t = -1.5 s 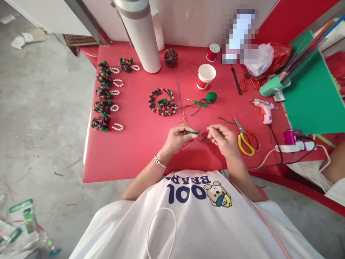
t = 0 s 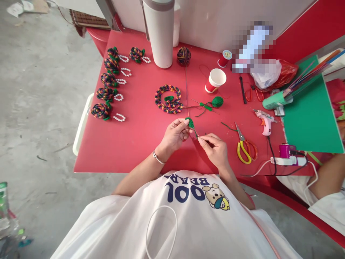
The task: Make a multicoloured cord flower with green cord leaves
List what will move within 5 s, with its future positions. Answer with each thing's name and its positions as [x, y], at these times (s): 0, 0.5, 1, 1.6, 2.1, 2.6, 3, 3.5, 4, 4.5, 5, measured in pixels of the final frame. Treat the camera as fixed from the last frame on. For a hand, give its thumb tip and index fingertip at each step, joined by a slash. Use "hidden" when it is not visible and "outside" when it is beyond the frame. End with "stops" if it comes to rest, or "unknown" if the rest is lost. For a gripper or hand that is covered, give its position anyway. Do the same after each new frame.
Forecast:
left hand: [191, 120]/[186, 124] [191, 119]/[185, 124] [193, 124]/[187, 121] [193, 124]/[187, 121] [194, 125]/[188, 121] stops

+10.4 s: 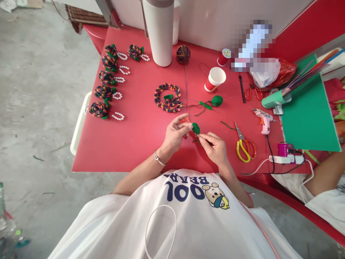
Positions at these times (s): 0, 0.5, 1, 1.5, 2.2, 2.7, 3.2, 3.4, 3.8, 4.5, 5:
green cord leaf: [196, 128] [197, 129] [196, 128] [196, 129] [198, 131] [194, 126] [200, 136] [201, 138] stops
metal yarn needle: [198, 135] [199, 135] [198, 135] [197, 135] [199, 137] [196, 135] [199, 126] [202, 124] [206, 123] [211, 114] [213, 113]
left hand: [195, 126]/[188, 116] [196, 128]/[190, 118] [193, 125]/[188, 116] [193, 125]/[188, 117] [197, 128]/[193, 121] [200, 128]/[194, 134] [206, 139]/[200, 138] [206, 142]/[199, 140] stops
right hand: [200, 138]/[195, 137] [200, 137]/[196, 138] [200, 137]/[195, 137] [199, 137]/[195, 137] [199, 137]/[197, 139] [197, 138]/[195, 142] [199, 128]/[198, 131] [198, 121]/[201, 127] [204, 112]/[204, 118] [207, 113]/[207, 116] [213, 112]/[209, 116]

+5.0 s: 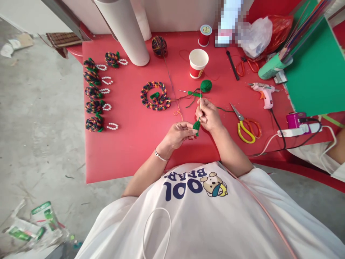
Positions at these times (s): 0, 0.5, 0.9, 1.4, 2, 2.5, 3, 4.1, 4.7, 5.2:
green cord leaf: [196, 127] [199, 132] [196, 127] [188, 122] [184, 119] [185, 118] [185, 120] [183, 120] [184, 120] [181, 118]
metal yarn needle: [201, 99] [223, 87] [216, 88] [195, 116] hidden hidden hidden hidden hidden hidden
left hand: [199, 132]/[194, 129] [202, 138]/[195, 134] [199, 132]/[194, 125] [188, 117]/[187, 119] [187, 115]/[184, 117] [186, 117]/[182, 116] [182, 114]/[180, 114] [182, 117]/[181, 116] [190, 119]/[183, 118] [179, 112]/[177, 115]
right hand: [200, 98]/[199, 104] [219, 84]/[215, 86] [212, 90]/[211, 95] [189, 118]/[191, 121] [186, 125]/[187, 127] [184, 123]/[193, 127] [186, 125]/[191, 127] [181, 123]/[185, 128] [183, 123]/[185, 129] [179, 123]/[180, 114]

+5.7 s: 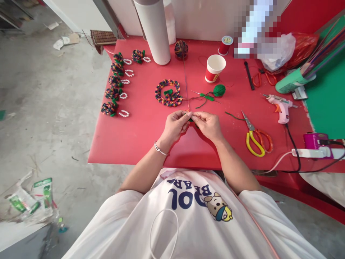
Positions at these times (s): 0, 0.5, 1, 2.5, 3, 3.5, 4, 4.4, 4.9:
green cord leaf: [190, 119] [186, 113] [184, 112] [186, 115] [186, 114] [187, 114] [189, 114] [187, 114] [191, 115]
metal yarn needle: hidden [193, 118] [202, 108] hidden hidden hidden hidden hidden hidden
left hand: [195, 110]/[189, 117] [192, 110]/[188, 117] [192, 113]/[185, 116] [190, 107]/[183, 117] [188, 106]/[184, 115] [184, 103]/[188, 110] [189, 107]/[189, 112] [187, 104]/[191, 110] [195, 114]/[195, 111]
right hand: [191, 115]/[188, 116] [188, 119]/[189, 124] [198, 115]/[198, 107] [187, 120]/[187, 125] [187, 119]/[186, 125] [189, 117]/[188, 122] [186, 118]/[185, 119] [188, 116]/[188, 123] [191, 112]/[192, 124]

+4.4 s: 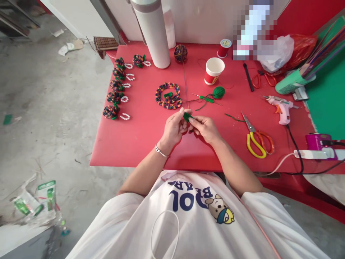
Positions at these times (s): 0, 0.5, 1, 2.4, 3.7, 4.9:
green cord leaf: [187, 117] [190, 117] [188, 116] [185, 115] [193, 119] [196, 119]
left hand: [186, 106]/[191, 112] [194, 116]/[195, 113] [189, 110]/[186, 112] [185, 123]/[188, 109] [191, 121]/[197, 111] [192, 121]/[194, 119]
right hand: [188, 118]/[188, 125] [191, 115]/[192, 126] [188, 122]/[188, 112] [235, 125]/[236, 117] [196, 120]/[193, 121] [199, 120]/[197, 115]

